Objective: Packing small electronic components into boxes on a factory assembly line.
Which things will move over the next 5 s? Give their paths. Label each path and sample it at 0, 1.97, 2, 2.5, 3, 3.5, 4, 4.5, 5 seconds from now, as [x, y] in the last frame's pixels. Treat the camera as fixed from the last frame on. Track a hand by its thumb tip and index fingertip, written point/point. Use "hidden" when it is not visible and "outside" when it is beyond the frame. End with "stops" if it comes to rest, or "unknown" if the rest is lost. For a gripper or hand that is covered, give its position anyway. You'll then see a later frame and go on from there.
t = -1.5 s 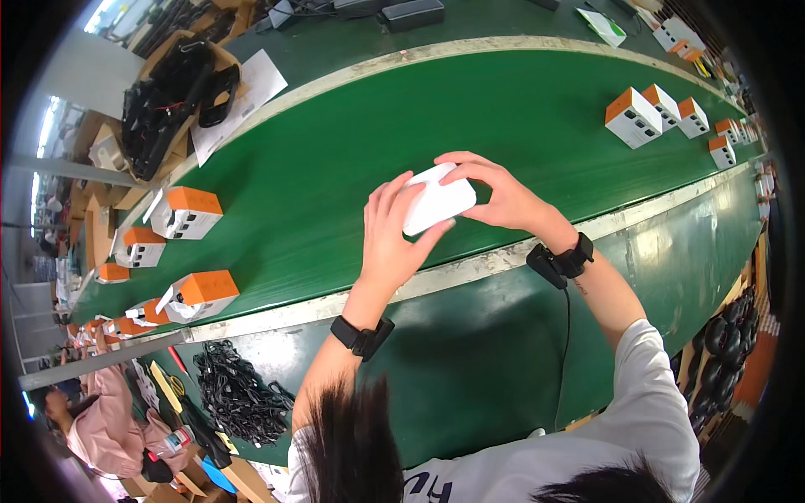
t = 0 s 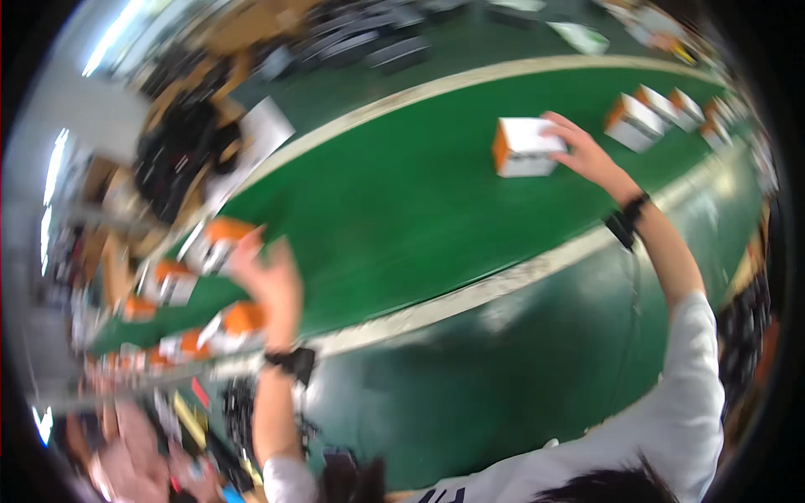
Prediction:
orange and white product box: [526, 146] [603, 109] stops
orange and white product box: [216, 245] [398, 233] [401, 231] [402, 241] [455, 240] [467, 232] [543, 138] [537, 142] [537, 142]
orange and white product box: [234, 326] [234, 326] [234, 326] [234, 326] [234, 326] [234, 326] [234, 326] [296, 319] [301, 315]
left hand: [275, 245]/[259, 234] [346, 238]/[338, 223] [349, 235]/[341, 219] [381, 259]/[354, 227] [443, 254]/[431, 215] [458, 261]/[465, 233] [272, 345]/[235, 340] [289, 335]/[281, 324] [310, 333]/[291, 321]
right hand: [554, 158]/[544, 135] [401, 211]/[406, 204] [405, 205]/[410, 202] [417, 254]/[406, 231] [481, 260]/[448, 223] [490, 254]/[473, 240] [571, 144]/[565, 121] [368, 305]/[348, 279] [317, 319]/[301, 296]

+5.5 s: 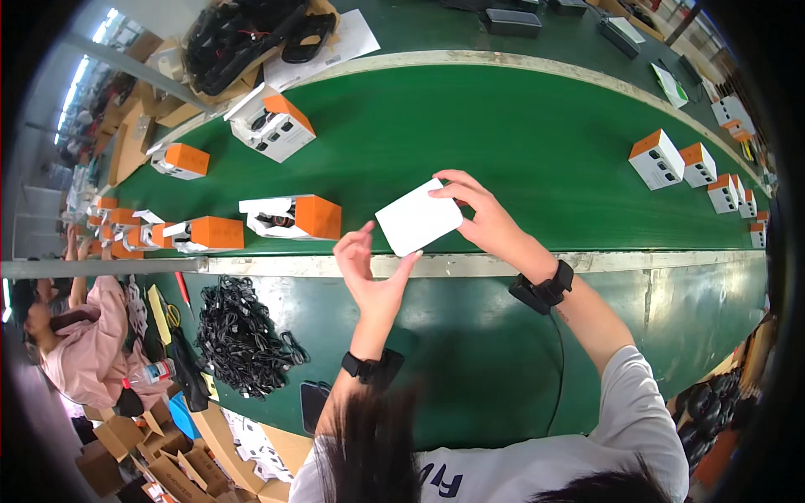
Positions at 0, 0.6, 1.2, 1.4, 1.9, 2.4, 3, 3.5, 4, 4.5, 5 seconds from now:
orange and white product box: [419, 218] [417, 211] [414, 217] [438, 193] [585, 131] [580, 122] stops
orange and white product box: [293, 218] [293, 218] [293, 218] [293, 218] [305, 220] [378, 216] [368, 221] [366, 222] [366, 229] [355, 219] [356, 219]
left hand: [412, 253]/[360, 227] [410, 242]/[403, 207] [418, 253]/[418, 222] [397, 255]/[392, 223] [275, 225]/[271, 218] [346, 230]/[339, 212] [347, 238]/[336, 206] [367, 250]/[365, 221] [374, 267]/[375, 221] [367, 249]/[374, 221] [367, 248]/[377, 229]
right hand: [448, 219]/[432, 195] [442, 226]/[428, 209] [448, 239]/[431, 216] [474, 207]/[461, 182] [613, 153]/[614, 131] [399, 234]/[402, 210] [394, 233]/[407, 202] [397, 240]/[397, 216] [404, 243]/[389, 212] [408, 236]/[401, 216] [411, 240]/[401, 217]

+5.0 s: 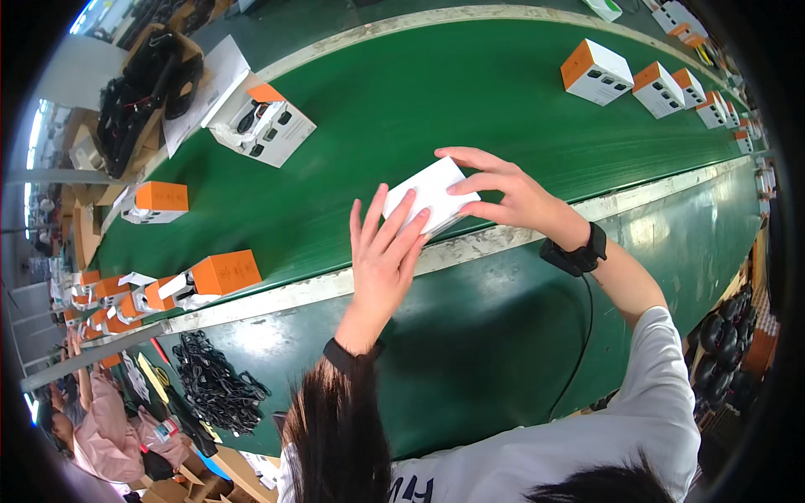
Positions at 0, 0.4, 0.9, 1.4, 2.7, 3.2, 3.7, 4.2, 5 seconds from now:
orange and white product box: [430, 199] [432, 205] [553, 58] [617, 51] stops
orange and white product box: [264, 123] [264, 123] [275, 120] [377, 142] [498, 172] [517, 157] [552, 96] [582, 71] [582, 71]
orange and white product box: [218, 277] [218, 277] [218, 277] [218, 277] [218, 277] [218, 277] [218, 277] [304, 239] [364, 224]
left hand: [418, 237]/[427, 212] [426, 247]/[431, 228] [256, 129]/[246, 130] [341, 154]/[335, 135] [468, 213]/[476, 175] [485, 221]/[499, 197] [330, 234]/[306, 207] [285, 252]/[275, 243] [359, 237]/[287, 206]
right hand: [464, 216]/[450, 193] [463, 229]/[457, 204] [580, 75]/[578, 59] [590, 84]/[580, 61] [506, 191]/[490, 166] [523, 192]/[505, 169] [578, 111]/[569, 84] [461, 199]/[449, 171] [394, 226]/[380, 191]

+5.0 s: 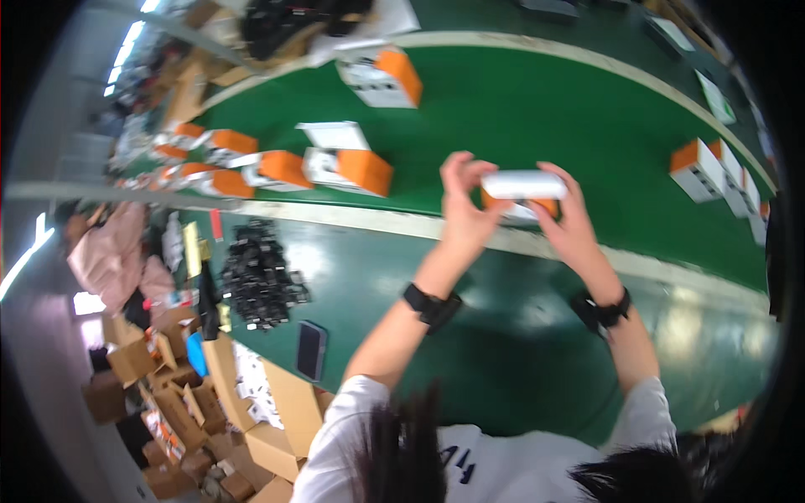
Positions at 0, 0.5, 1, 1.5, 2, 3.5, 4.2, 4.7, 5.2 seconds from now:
orange and white product box: [522, 195] [532, 201] [535, 206] [641, 152] [662, 143] stops
orange and white product box: [348, 169] [348, 169] [348, 169] [348, 169] [400, 171] [441, 181] [492, 148] [585, 117] [573, 109]
orange and white product box: [381, 77] [381, 77] [381, 77] [381, 77] [381, 77] [381, 77] [381, 77] [398, 75] [419, 184]
left hand: [508, 203]/[468, 152] [513, 228]/[524, 192] [521, 240]/[535, 219] [347, 175]/[317, 163] [359, 184]/[358, 182] [433, 205]/[438, 175] [395, 123]/[373, 98] [375, 75]/[379, 80] [403, 189]/[406, 161]
right hand: [538, 208]/[541, 177] [547, 227]/[539, 199] [552, 236]/[544, 213] [658, 176]/[661, 150] [653, 182]/[648, 155] [469, 211]/[466, 198] [518, 175]/[515, 135] [609, 142]/[601, 111] [452, 210]/[466, 180]

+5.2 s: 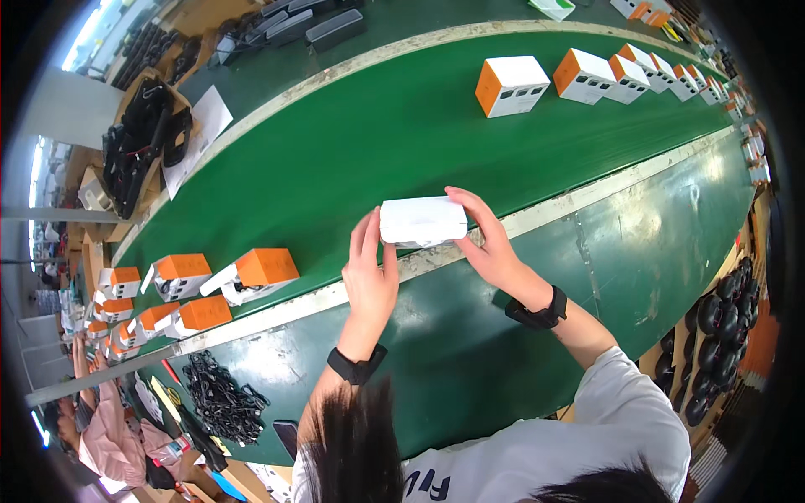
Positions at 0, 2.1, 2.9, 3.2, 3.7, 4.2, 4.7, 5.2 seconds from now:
orange and white product box: [423, 221] [454, 162] [454, 121] stops
orange and white product box: [258, 275] [258, 275] [258, 272] [261, 271] [263, 268] [267, 277] [265, 276] [274, 275]
left hand: [385, 238]/[374, 209] [304, 272]/[287, 259] [261, 282]/[241, 267] [263, 282]/[252, 266] [259, 269]/[253, 259] [272, 296]/[263, 271] [271, 299]/[265, 286] [289, 297]/[277, 295]
right hand: [446, 233]/[449, 198] [488, 168]/[482, 149] [281, 274]/[275, 245] [288, 276]/[274, 251] [286, 270]/[276, 223] [298, 282]/[272, 252] [302, 281]/[278, 271] [304, 286]/[285, 280]

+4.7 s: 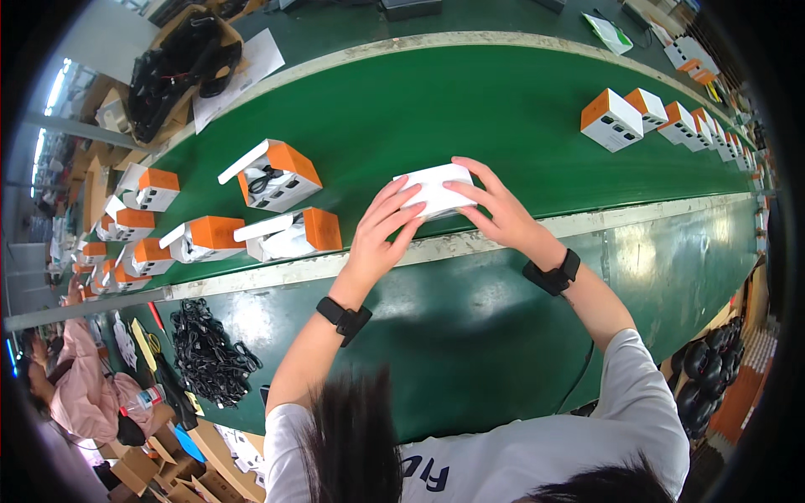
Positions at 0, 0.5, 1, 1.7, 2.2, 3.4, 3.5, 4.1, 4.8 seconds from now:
orange and white product box: [435, 191] [437, 195] [435, 190] [551, 117] [562, 111] stops
orange and white product box: [294, 235] [294, 235] [294, 235] [294, 235] [294, 235] [303, 238] [306, 236] [310, 235] [493, 107]
orange and white product box: [277, 176] [277, 176] [277, 176] [277, 176] [277, 176] [277, 176] [277, 176] [277, 176] [293, 182]
left hand: [420, 221]/[427, 203] [428, 225]/[426, 218] [423, 220]/[427, 194] [307, 289]/[307, 281] [273, 266]/[260, 249] [307, 266]/[300, 223] [310, 264]/[306, 224] [320, 266]/[321, 243] [296, 202]/[268, 166]
right hand: [462, 209]/[445, 190] [461, 215]/[449, 203] [458, 216]/[452, 200] [577, 131]/[571, 108] [541, 162]/[538, 143] [336, 255]/[323, 229] [336, 254]/[327, 231] [343, 255]/[329, 237] [529, 126]/[519, 100]

